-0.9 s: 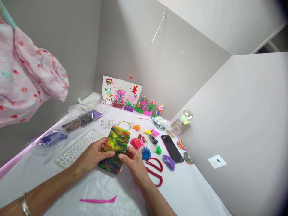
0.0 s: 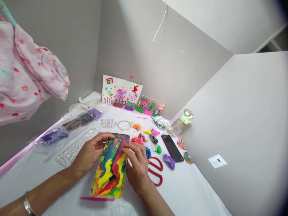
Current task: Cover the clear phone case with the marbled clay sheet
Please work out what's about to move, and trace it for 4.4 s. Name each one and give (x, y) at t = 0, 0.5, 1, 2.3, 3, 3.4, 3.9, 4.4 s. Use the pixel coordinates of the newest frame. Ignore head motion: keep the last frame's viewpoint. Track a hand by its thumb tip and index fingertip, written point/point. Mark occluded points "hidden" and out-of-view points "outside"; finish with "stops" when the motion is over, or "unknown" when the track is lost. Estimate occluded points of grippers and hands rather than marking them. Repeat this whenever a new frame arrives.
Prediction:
phone case covered with marbled clay sheet: (111, 166) (108, 166) (124, 141) (122, 144) (123, 143) (125, 143) (114, 143) (121, 139)
left hand: (114, 146)/(115, 139) (114, 145)/(113, 139) (118, 147)/(121, 145) (119, 155)/(123, 153) (118, 154)/(122, 154) (114, 141)/(119, 136) (118, 148)/(122, 143) (114, 141)/(118, 137)
right hand: (126, 154)/(121, 148) (129, 151)/(126, 138) (126, 145)/(123, 152) (123, 150)/(119, 148) (125, 148)/(121, 146) (119, 152)/(118, 149) (122, 148)/(124, 146) (121, 150)/(120, 149)

